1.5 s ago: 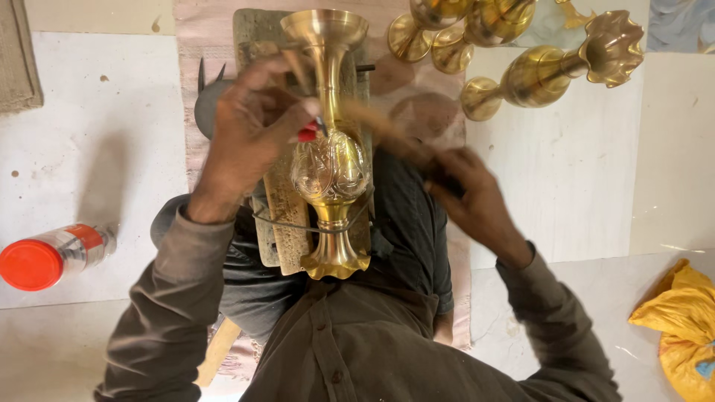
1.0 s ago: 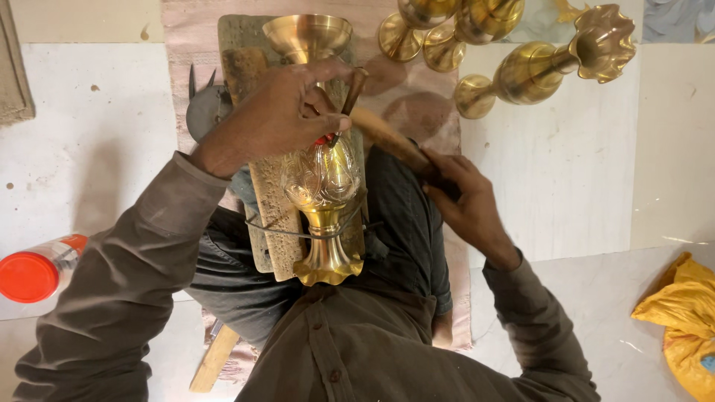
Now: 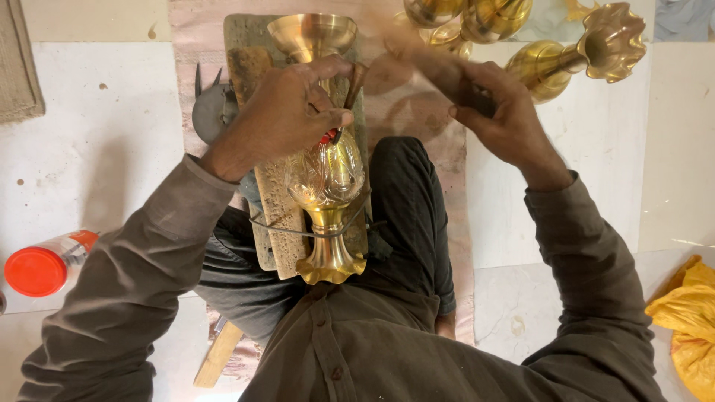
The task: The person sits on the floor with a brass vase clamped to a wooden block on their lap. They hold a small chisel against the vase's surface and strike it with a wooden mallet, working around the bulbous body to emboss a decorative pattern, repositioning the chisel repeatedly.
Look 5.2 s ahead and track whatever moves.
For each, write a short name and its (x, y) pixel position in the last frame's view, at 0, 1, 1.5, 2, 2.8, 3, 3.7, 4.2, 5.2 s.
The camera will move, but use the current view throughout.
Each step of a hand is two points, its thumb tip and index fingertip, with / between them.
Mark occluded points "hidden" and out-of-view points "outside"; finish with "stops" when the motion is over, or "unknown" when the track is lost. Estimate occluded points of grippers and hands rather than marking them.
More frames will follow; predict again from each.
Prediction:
small metal chisel: (351, 98) (340, 87) (331, 81) (304, 67) (298, 115) (296, 98) (304, 111) (306, 106) (299, 110)
flat wooden mallet: (430, 63) (447, 55) (419, 54) (394, 70) (388, 107) (389, 76) (408, 65) (426, 2) (430, 15)
left hand: (351, 118)/(348, 64) (334, 109)/(341, 60) (324, 102)/(335, 55) (302, 77)/(315, 32) (312, 124)/(293, 96) (312, 106)/(286, 73) (314, 117)/(286, 82) (315, 113)/(286, 74) (309, 120)/(289, 77)
right hand: (449, 116)/(446, 57) (431, 104)/(438, 45) (427, 102)/(435, 46) (407, 128)/(411, 78) (441, 142)/(425, 98) (448, 101)/(424, 63) (453, 73)/(412, 48) (457, 38)/outside (449, 42)/(418, 5)

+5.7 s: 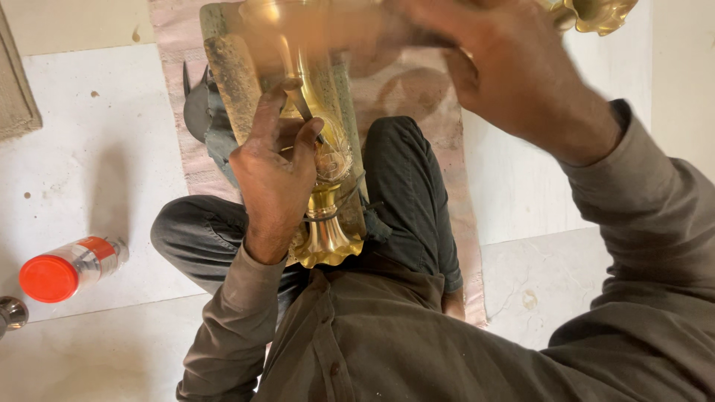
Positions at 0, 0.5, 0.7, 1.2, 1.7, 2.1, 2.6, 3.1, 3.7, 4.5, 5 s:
small metal chisel: (306, 114) (306, 122) (308, 124) (309, 125) (312, 129) (314, 129) (310, 136) (302, 137) (302, 133) (307, 132) (308, 131)
flat wooden mallet: (374, 25) (378, 50) (374, 61) (373, 62) (362, 52) (373, 68) (377, 99) (398, 77) (351, 49) (357, 40) (373, 67)
left hand: (314, 123)/(289, 81) (315, 130)/(298, 93) (316, 133)/(296, 94) (318, 139)/(299, 101) (320, 142)/(305, 103) (321, 142)/(306, 105) (317, 146)/(305, 118) (316, 147)/(291, 111) (313, 145)/(290, 110) (317, 144)/(297, 107) (315, 141)/(297, 104)
right hand: (436, 39)/outside (436, 47)/(397, 25) (428, 60)/(393, 22) (432, 61)/(397, 23) (425, 76)/(395, 32) (432, 81)/(400, 45) (425, 109)/(398, 73) (432, 76)/(389, 59) (422, 60)/(377, 35) (431, 60)/(397, 16) (436, 60)/(388, 24)

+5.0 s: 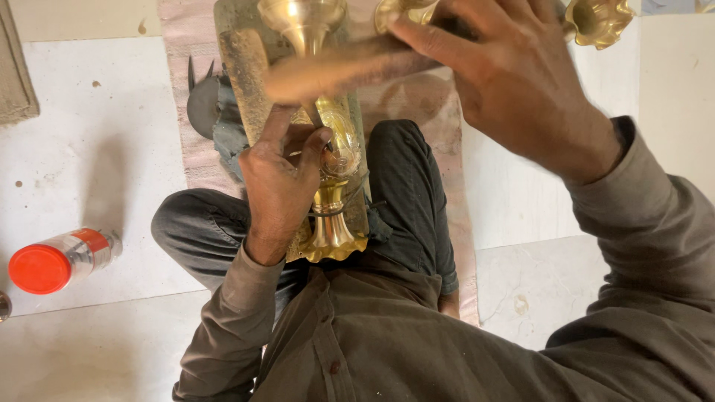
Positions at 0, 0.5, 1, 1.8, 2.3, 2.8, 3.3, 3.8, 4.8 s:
flat wooden mallet: (391, 58) (395, 53) (392, 54) (375, 40) (393, 16) (396, 17) (420, 17) (379, 33) (406, 53)
right hand: (451, 54)/(410, 15) (455, 48)/(407, 24) (445, 52)/(402, 5) (466, 43)/(416, 12) (455, 47)/outside (452, 54)/(416, 6) (449, 54)/outside (455, 63)/(428, 4) (461, 64)/(431, 14)

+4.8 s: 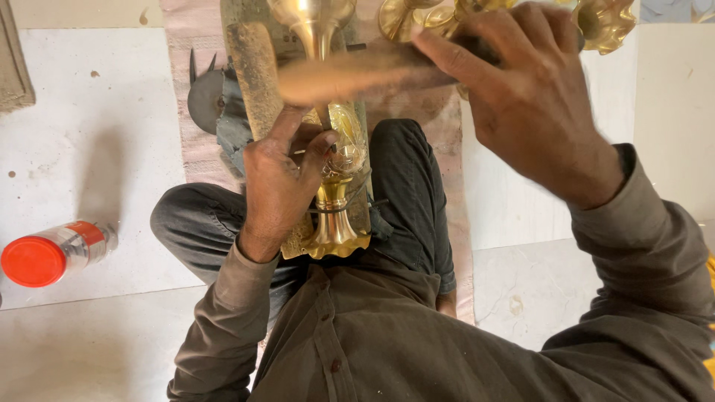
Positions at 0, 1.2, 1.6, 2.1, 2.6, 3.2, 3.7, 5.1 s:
flat wooden mallet: (413, 63) (401, 67) (410, 33) (389, 52) (407, 72) (440, 40) (406, 44) (379, 64)
right hand: (467, 75)/(440, 26) (456, 80)/(431, 22) (455, 77)/(431, 22) (451, 83)/(423, 29) (462, 81)/(429, 34) (455, 81)/(433, 22) (452, 81)/(433, 28) (446, 90)/(419, 53)

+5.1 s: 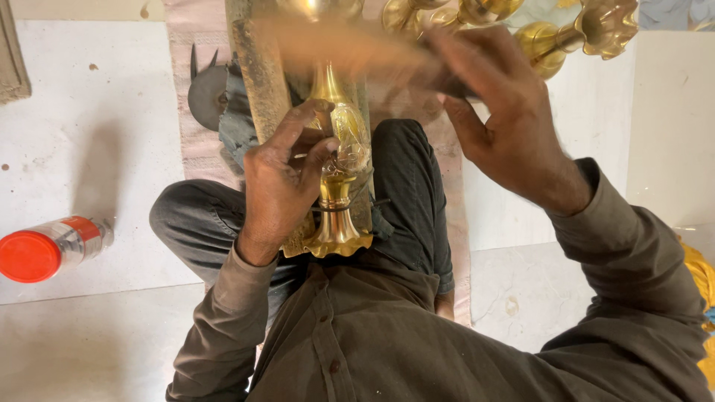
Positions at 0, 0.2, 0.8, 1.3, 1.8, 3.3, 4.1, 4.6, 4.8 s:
small metal chisel: (327, 131) (328, 131) (328, 133) (328, 135) (299, 128) (366, 136) (375, 151) stops
flat wooden mallet: (385, 58) (391, 68) (413, 53) (433, 47) (400, 80) (387, 170) (401, 180) (448, 154) (437, 158)
left hand: (332, 144)/(323, 102) (331, 143)/(319, 98) (332, 146)/(325, 105) (333, 147)/(326, 110) (310, 132)/(300, 113) (359, 156)/(377, 115) (360, 162)/(389, 133) (354, 153)/(386, 135) (354, 158)/(388, 132)
right hand: (451, 86)/(427, 48) (466, 82)/(436, 43) (451, 90)/(433, 45) (462, 90)/(453, 34) (457, 117)/(445, 70) (396, 216)/(408, 175) (407, 213)/(417, 174) (454, 201)/(476, 164) (455, 200)/(466, 164)

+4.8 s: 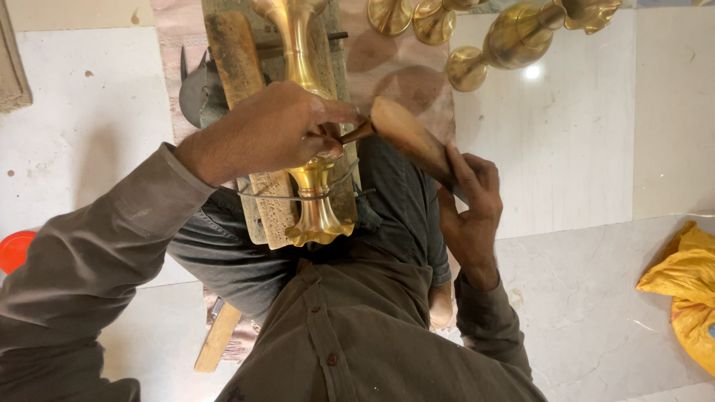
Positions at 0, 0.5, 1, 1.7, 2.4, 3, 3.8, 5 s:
flat wooden mallet: (420, 145) (423, 140) (474, 132) (457, 151) (460, 143) (495, 140) (431, 159) (494, 154)
left hand: (333, 146)/(365, 119) (338, 147)/(363, 114) (335, 143)/(366, 117) (342, 150)/(370, 118) (339, 156)/(374, 126) (340, 157)/(373, 125) (342, 161)/(373, 129) (340, 158)/(377, 131)
right hand: (442, 187)/(448, 148) (443, 184)/(450, 149) (448, 181)/(479, 143) (435, 185)/(449, 160) (442, 187)/(471, 153) (444, 188)/(482, 151) (440, 191)/(455, 161) (444, 193)/(482, 161)

